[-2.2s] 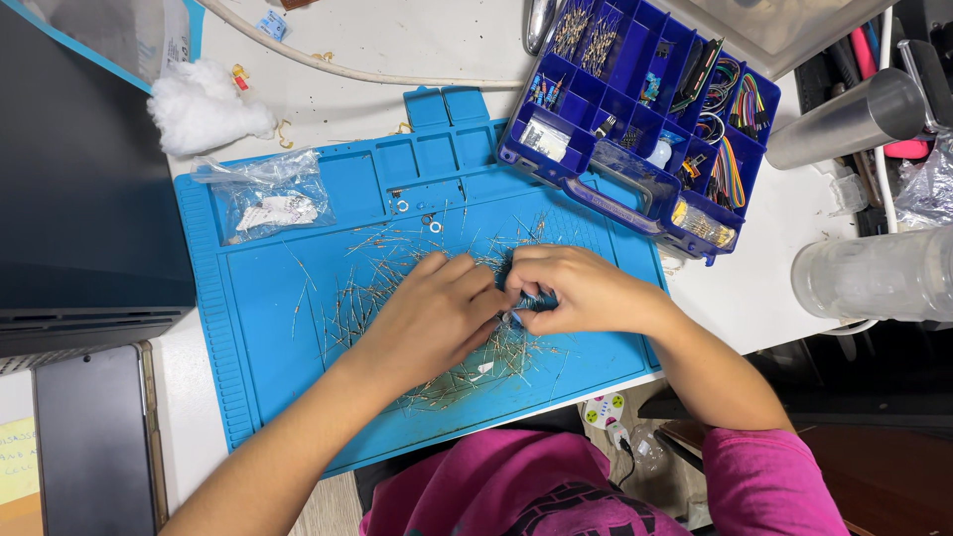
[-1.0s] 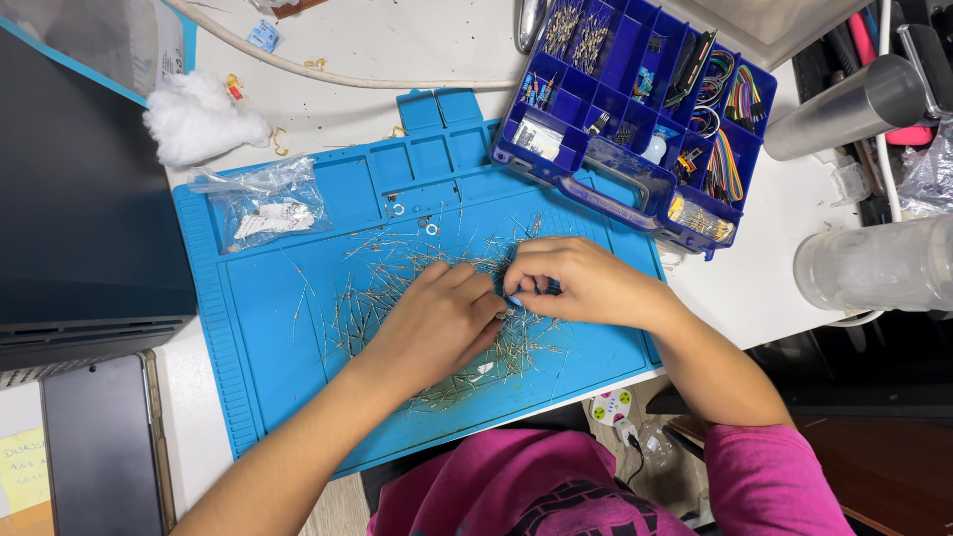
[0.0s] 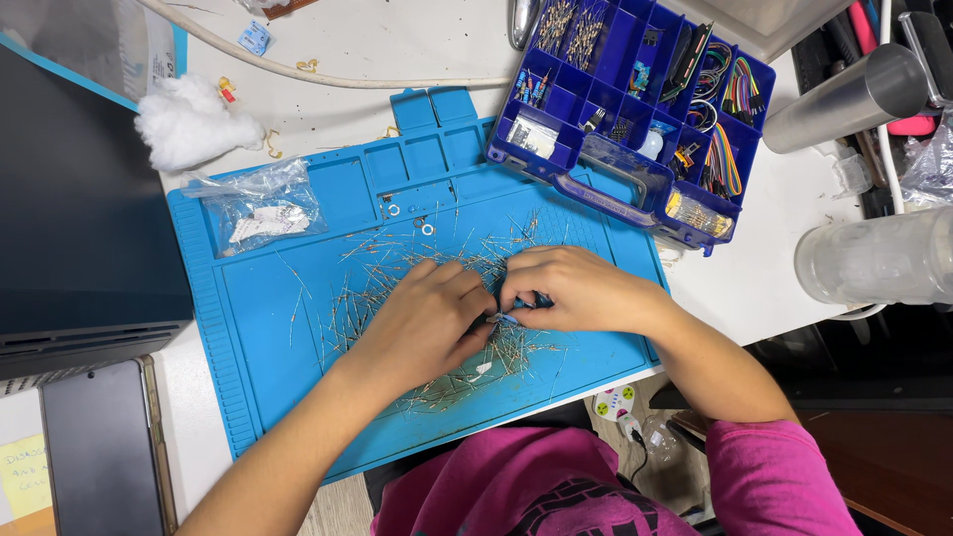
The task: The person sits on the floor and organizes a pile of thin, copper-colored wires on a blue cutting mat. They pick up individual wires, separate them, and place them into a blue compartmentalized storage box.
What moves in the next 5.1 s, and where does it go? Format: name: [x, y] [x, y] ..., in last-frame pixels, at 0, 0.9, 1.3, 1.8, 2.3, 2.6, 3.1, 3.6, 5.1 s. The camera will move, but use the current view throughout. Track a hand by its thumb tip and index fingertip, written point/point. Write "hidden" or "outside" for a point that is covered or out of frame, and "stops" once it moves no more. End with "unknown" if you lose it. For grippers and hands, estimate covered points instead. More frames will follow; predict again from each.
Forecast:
thin wire resistor: hidden hidden hidden hidden [495, 291] [495, 294] [498, 293] [516, 281] hidden
left hand: [489, 324]/[487, 311] [491, 312]/[483, 313] [491, 320]/[486, 314] [490, 317]/[487, 311] [479, 297]/[486, 291] [479, 298]/[486, 294] [484, 301]/[489, 298] [479, 295]/[480, 294] [475, 292]/[473, 292]
right hand: [514, 312]/[514, 310] [512, 323]/[513, 307] [509, 306]/[512, 308] [511, 301]/[512, 307] [518, 295]/[504, 288] [504, 294]/[499, 287] [503, 291]/[501, 294] [520, 279]/[519, 284] [624, 203]/[614, 195]

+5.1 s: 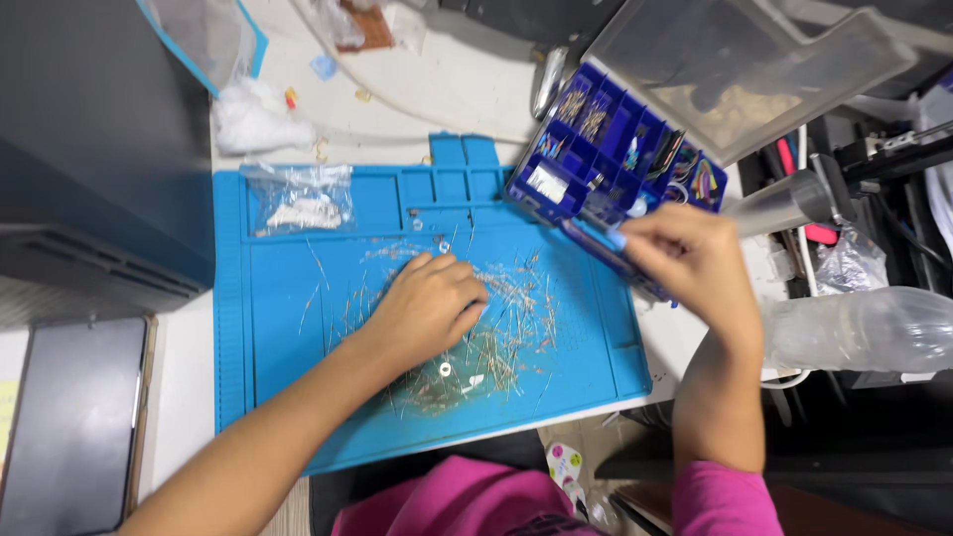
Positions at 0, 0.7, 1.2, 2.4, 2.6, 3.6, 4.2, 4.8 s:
thin wire resistor: hidden [534, 350] [537, 350] [603, 97] hidden hidden hidden hidden
left hand: [482, 304]/[479, 305] [475, 300]/[475, 297] [465, 277]/[460, 280] [402, 200]/[406, 193] [405, 205]/[409, 199] [417, 221]/[418, 216] [430, 291]/[427, 290] [449, 320]/[444, 300]
right hand: [622, 242]/[615, 233] [549, 349]/[540, 336] [548, 348]/[546, 345] [614, 110]/[618, 91] [569, 133]/[568, 117] [577, 156]/[570, 148] [482, 287]/[471, 287] [488, 281]/[480, 279]

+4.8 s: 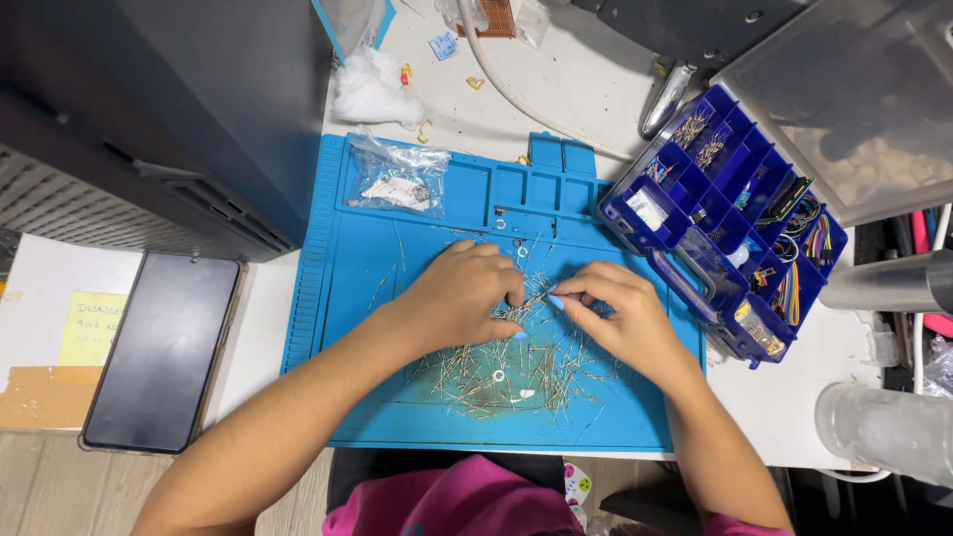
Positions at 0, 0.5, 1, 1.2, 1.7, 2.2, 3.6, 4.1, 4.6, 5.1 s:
thin wire resistor: hidden [548, 285] [551, 297] [551, 298] [547, 304] [558, 295] [724, 164] hidden hidden hidden
left hand: [513, 328]/[512, 307] [521, 308]/[520, 309] [539, 313]/[543, 313] [537, 319]/[541, 320] [537, 320]/[538, 324] [540, 322]/[540, 323] [533, 285]/[541, 281] [528, 298]/[537, 297] [532, 310]/[532, 312] [534, 311]/[531, 314]
right hand: [562, 298]/[554, 295] [572, 289]/[559, 278] [561, 305]/[552, 288] [558, 311]/[548, 286] [552, 309]/[547, 292] [564, 299]/[568, 294] [730, 175]/[730, 159] [754, 150]/[749, 140] [718, 127]/[702, 132] [712, 135]/[693, 133]

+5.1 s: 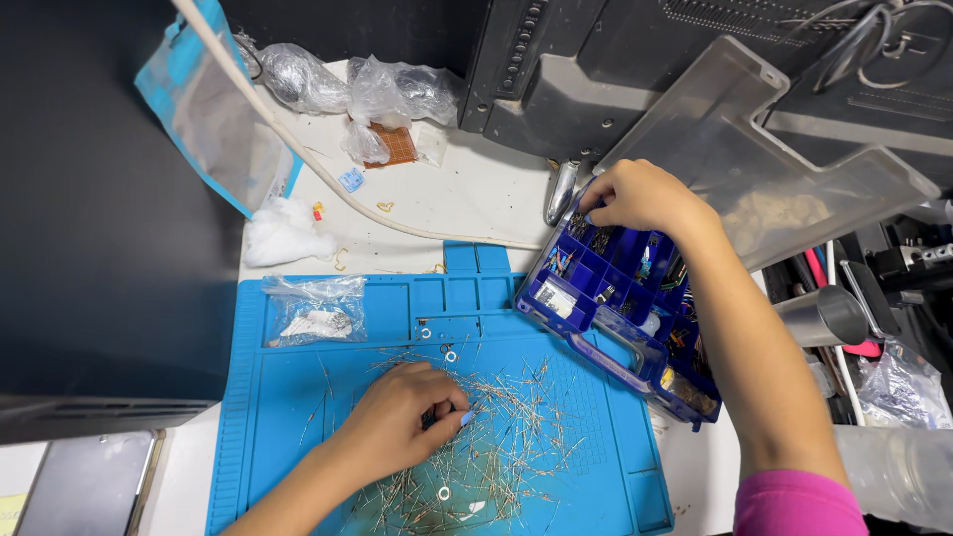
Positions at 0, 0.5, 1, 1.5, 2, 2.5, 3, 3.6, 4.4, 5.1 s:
thin wire resistor: hidden hidden hidden [593, 231] [591, 222] [592, 211] [596, 202] [599, 206] [590, 207] [617, 259]
left hand: [462, 416]/[458, 421] [463, 418]/[459, 422] [463, 419]/[457, 424] [462, 419]/[457, 424] [462, 416]/[455, 423] [463, 417]/[457, 422] [471, 403]/[465, 399] [595, 226]/[578, 215] [546, 245]/[548, 248] [558, 309]/[564, 309]
right hand: [596, 218]/[582, 217] [596, 219]/[592, 226] [599, 228]/[590, 235] [604, 234]/[599, 231] [604, 216]/[596, 219] [607, 202]/[595, 205] [614, 191]/[601, 194] [609, 201]/[603, 198] [602, 203]/[591, 201] [629, 247]/[623, 246]

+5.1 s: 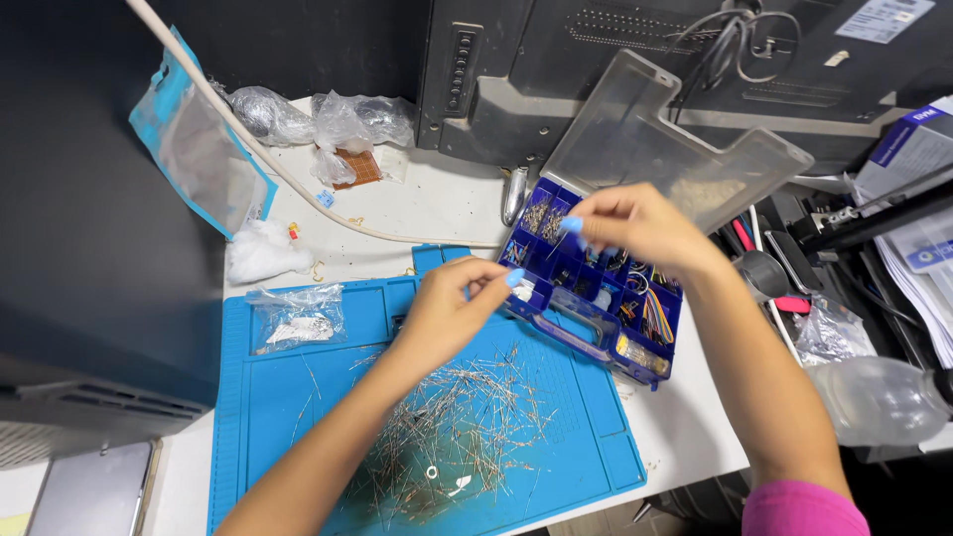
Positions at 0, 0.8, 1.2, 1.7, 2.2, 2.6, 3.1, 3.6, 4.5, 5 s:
small bunch of thin wire resistors: hidden hidden hidden hidden [461, 388] [467, 388] [466, 394] [471, 401] [471, 404] [481, 381]
left hand: [509, 281]/[515, 281] [420, 367]/[422, 364] [427, 400]/[426, 391] [438, 410]/[434, 405] [444, 401]/[449, 402] [453, 401]/[460, 398] [459, 409]/[466, 408] [464, 412]/[468, 418] [473, 418]/[473, 420] [456, 380]/[463, 384]
right hand: [568, 226]/[564, 227] [549, 294]/[543, 291] [493, 376]/[481, 374] [469, 399]/[457, 387] [477, 391]/[466, 378] [477, 381]/[471, 379] [474, 393]/[468, 387] [476, 398]/[469, 394] [476, 398]/[469, 394] [492, 377]/[485, 379]

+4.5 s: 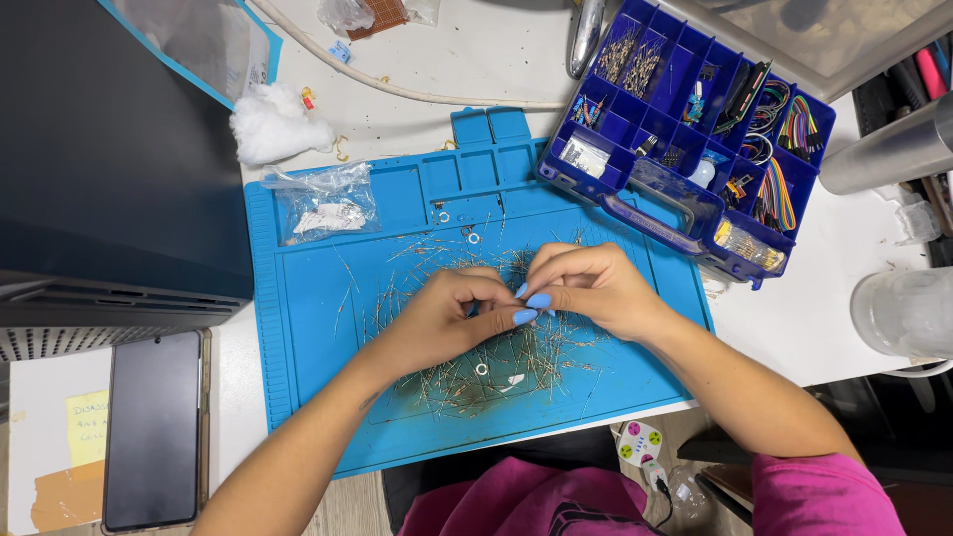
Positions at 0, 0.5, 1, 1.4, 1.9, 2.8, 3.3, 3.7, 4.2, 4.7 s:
small bunch of thin wire resistors: [526, 302] [538, 277] [528, 295] [529, 291] [532, 301] [621, 42] [620, 35] hidden hidden hidden
left hand: [528, 318]/[528, 320] [507, 275]/[515, 280] [529, 294]/[536, 286] [543, 320]/[537, 277] [538, 319]/[535, 343] [505, 273]/[506, 293] [504, 273]/[502, 294] [498, 271]/[497, 287] [503, 287]/[499, 284] [514, 304]/[512, 294]
right hand: [531, 296]/[523, 291] [552, 272]/[543, 274] [519, 311]/[518, 307] [535, 299]/[534, 299] [546, 306]/[535, 296] [626, 32]/[626, 35] [633, 31]/[638, 31] [643, 5]/[629, 13] [575, 284]/[565, 269] [567, 304]/[562, 295]

